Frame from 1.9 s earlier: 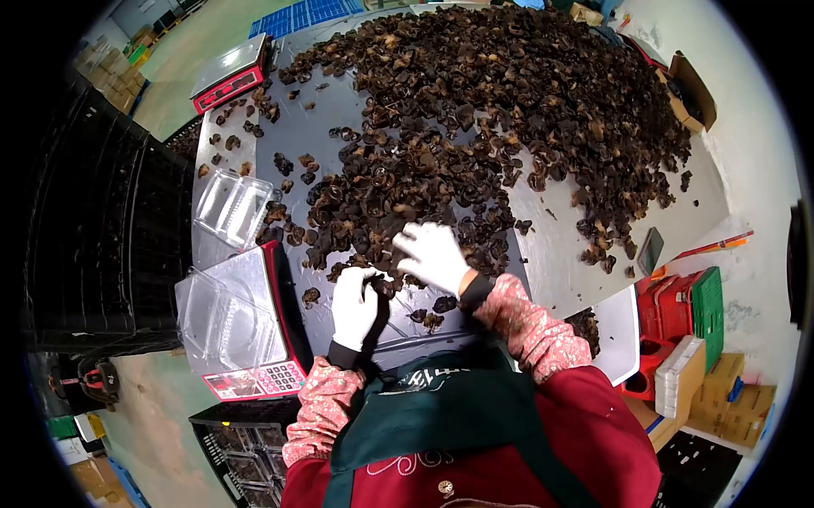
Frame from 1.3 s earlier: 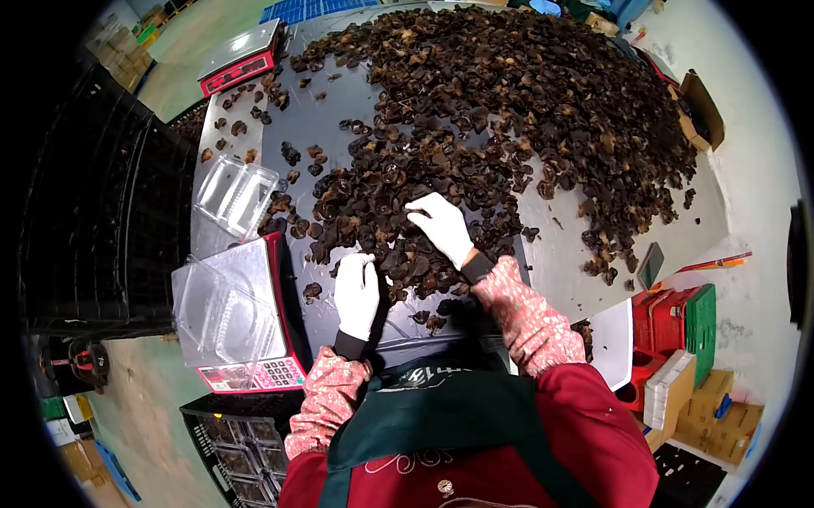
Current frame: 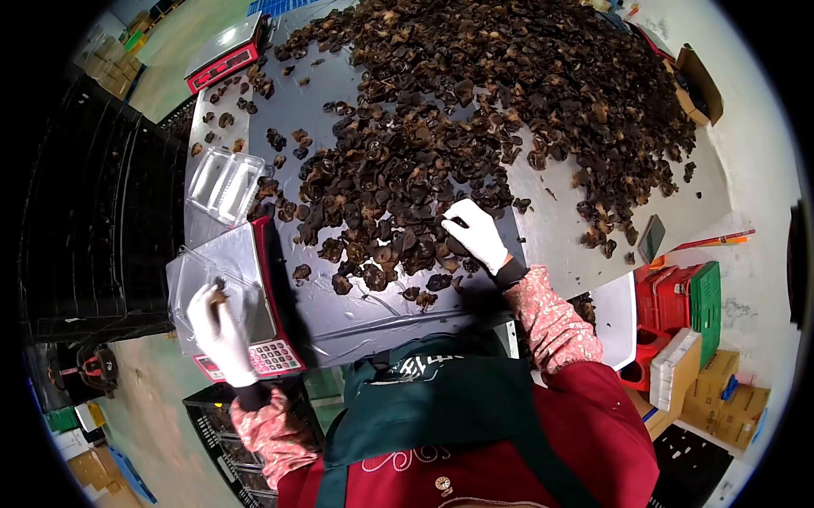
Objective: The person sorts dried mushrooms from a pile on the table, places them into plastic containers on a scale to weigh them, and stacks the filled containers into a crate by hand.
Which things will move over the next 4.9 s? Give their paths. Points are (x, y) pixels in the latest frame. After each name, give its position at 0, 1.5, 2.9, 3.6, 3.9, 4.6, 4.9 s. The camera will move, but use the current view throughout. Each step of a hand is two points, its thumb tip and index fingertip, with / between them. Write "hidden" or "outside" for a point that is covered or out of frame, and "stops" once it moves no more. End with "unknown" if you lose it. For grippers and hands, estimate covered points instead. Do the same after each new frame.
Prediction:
handful of dried mushrooms: (218, 293) (223, 321) hidden hidden hidden hidden hidden
handful of dried mushrooms: (445, 216) (421, 216) (231, 307) (222, 313) hidden hidden hidden
left hand: (219, 300)/(214, 291) (388, 259)/(397, 237) (216, 330)/(194, 318) (198, 337)/(187, 325) (367, 292)/(368, 276) (367, 266)/(363, 268) (402, 252)/(392, 234)
right hand: (446, 224)/(447, 218) (422, 217)/(422, 210) (212, 300)/(215, 294) (287, 307)/(287, 297) (544, 311)/(548, 301) (440, 252)/(448, 247) (417, 235)/(419, 209)

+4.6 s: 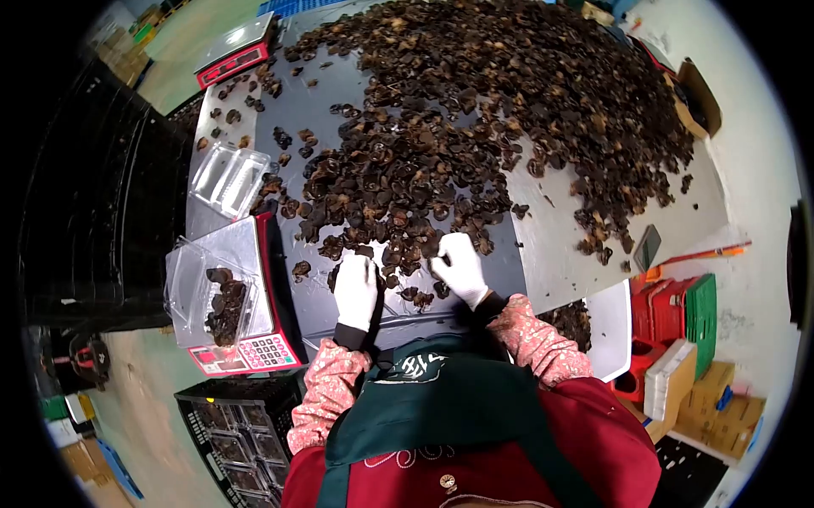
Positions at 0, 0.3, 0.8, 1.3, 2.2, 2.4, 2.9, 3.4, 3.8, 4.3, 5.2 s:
handful of dried mushrooms: hidden hidden (387, 259) (313, 270) (201, 316) hidden hidden hidden hidden hidden hidden
handful of dried mushrooms: hidden hidden (465, 255) (420, 253) (207, 304) (209, 298) hidden hidden hidden hidden hidden
handful of dried mushrooms: hidden hidden hidden hidden hidden hidden (415, 259) (447, 248) (426, 267) (441, 246) (385, 263)
left hand: (368, 264)/(364, 266) (403, 252)/(395, 234) (380, 264)/(380, 246) (323, 278)/(319, 257) (198, 332)/(186, 311) (250, 330)/(249, 314) (350, 284)/(341, 270) (404, 259)/(397, 248) (348, 278)/(346, 271) (369, 274)/(354, 265) (324, 291)/(312, 282)
right hand: (441, 254)/(449, 249) (419, 236)/(422, 211) (456, 261)/(457, 243) (448, 256)/(441, 242) (216, 318)/(194, 289) (384, 240)/(382, 233) (422, 255)/(428, 236) (449, 243)/(447, 237) (431, 277)/(429, 257) (450, 233)/(434, 230) (383, 270)/(378, 261)

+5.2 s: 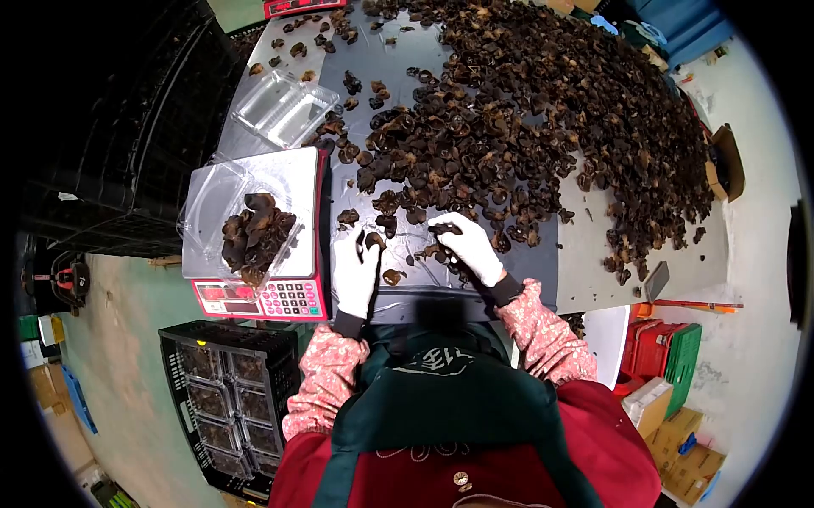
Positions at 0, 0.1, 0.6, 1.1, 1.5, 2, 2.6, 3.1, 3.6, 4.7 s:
handful of dried mushrooms: (444, 230) (435, 224) (422, 218) (362, 200) (247, 218) (239, 227) hidden hidden hidden hidden
handful of dried mushrooms: (373, 240) (376, 242) (388, 225) (278, 262) (235, 256) hidden hidden hidden hidden hidden
left hand: (374, 245)/(361, 233) (383, 248)/(369, 236) (387, 230)/(383, 217) (290, 262)/(275, 250) (247, 267)/(210, 244) (232, 270)/(205, 253) (223, 262)/(207, 252) (366, 273)/(371, 260) (401, 258)/(395, 256) (429, 267)/(431, 251)
right hand: (441, 236)/(436, 226) (431, 231)/(430, 220) (421, 222)/(421, 213) (364, 212)/(354, 204) (241, 228)/(236, 203) (250, 220)/(233, 199) (236, 230)/(230, 219) (540, 270)/(539, 266) (546, 297)/(550, 287) (496, 241)/(491, 233)

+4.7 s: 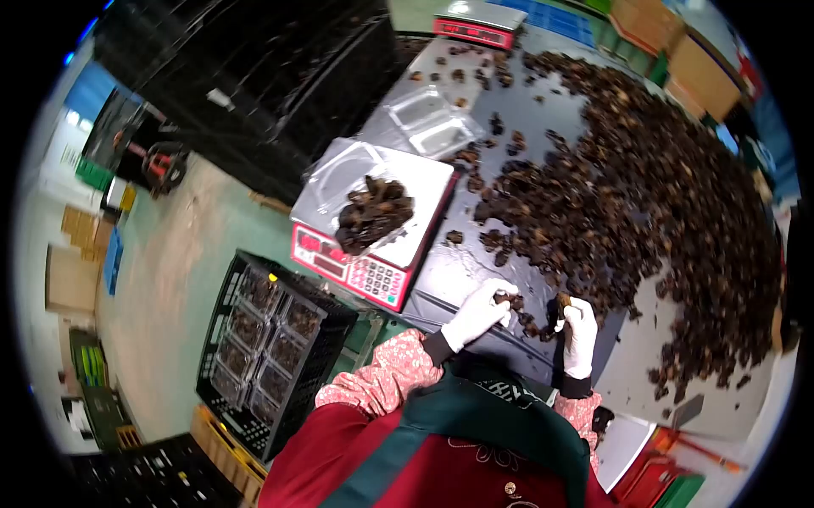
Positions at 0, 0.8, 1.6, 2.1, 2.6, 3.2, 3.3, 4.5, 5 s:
handful of dried mushrooms: (509, 301) (356, 204) hidden hidden hidden hidden hidden hidden hidden
handful of dried mushrooms: hidden hidden (539, 265) (522, 244) (506, 216) (462, 205) (404, 194) hidden hidden
left hand: (505, 305)/(513, 293) (352, 211)/(348, 199) (478, 231)/(481, 212) (478, 221)/(478, 224) (483, 224)/(479, 203) (462, 261)/(464, 257) (461, 274)/(462, 267) (510, 292)/(506, 259) (401, 301)/(404, 303)
right hand: (567, 308)/(566, 300) (407, 254)/(404, 241) (546, 264)/(541, 257) (526, 243)/(520, 244) (511, 214)/(509, 213) (463, 201)/(462, 205) (414, 193)/(416, 191) (539, 245)/(530, 232) (465, 237)/(462, 230)

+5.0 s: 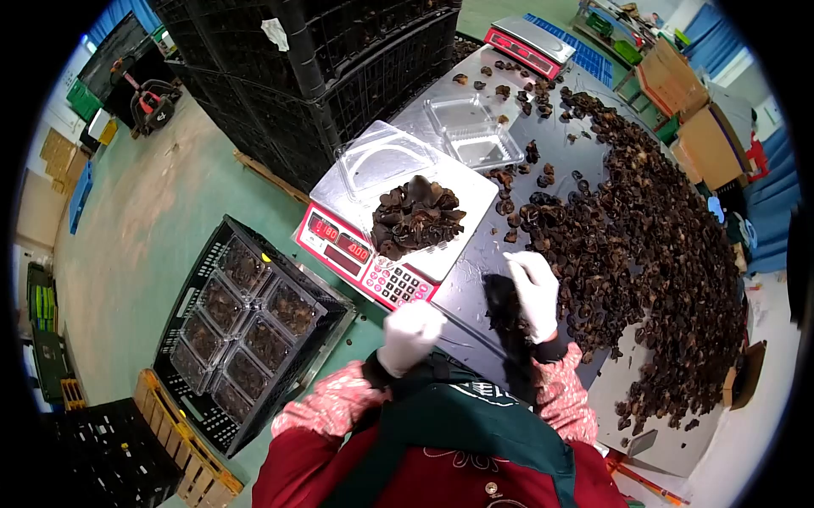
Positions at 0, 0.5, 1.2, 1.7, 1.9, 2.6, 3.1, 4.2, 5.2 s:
clear plastic clamshell container: (401, 194) (401, 194) (401, 194) (401, 194) (401, 194) (401, 194) (401, 192) (412, 223) (237, 282)
left hand: (434, 318)/(437, 320) (354, 264)/(363, 257) (298, 244)/(294, 232) (275, 281)/(278, 274) (279, 278)/(281, 269) (383, 290)/(391, 277) (347, 159)/(326, 154) (369, 263)/(364, 240) (264, 281)/(260, 296)
right hand: (512, 266)/(511, 259) (420, 231)/(418, 217) (418, 331)/(400, 321) (413, 218)/(415, 208) (417, 216)/(417, 208) (492, 291)/(492, 290) (479, 229)/(478, 226) (466, 243)/(460, 256) (390, 329)/(387, 328)

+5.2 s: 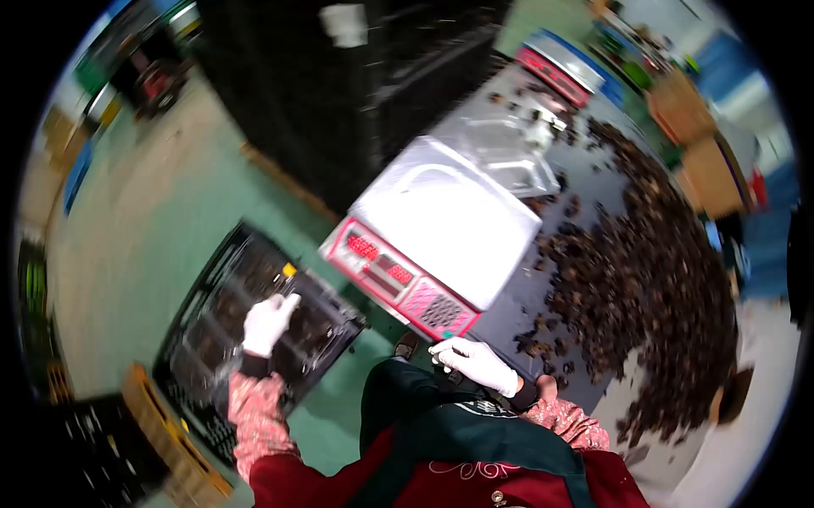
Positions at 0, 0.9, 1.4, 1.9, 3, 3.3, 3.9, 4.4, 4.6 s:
clear plastic clamshell container: (506, 155) (518, 153) (507, 152) (519, 155) (449, 224) stops
left hand: (297, 296)/(290, 311) (537, 164)/(539, 165) (522, 153)/(525, 150) (525, 151)/(523, 147) (577, 261)/(580, 255) (556, 269)/(556, 264) (424, 255)/(440, 235) (577, 299)/(589, 274) (573, 295)/(579, 283)
right hand: (439, 354)/(432, 352) (547, 389)/(540, 382) (558, 381)/(553, 376) (602, 358)/(597, 354) (625, 287)/(626, 284) (632, 285)/(629, 282) (467, 278)/(476, 233) (582, 309)/(607, 277) (585, 310)/(592, 296)

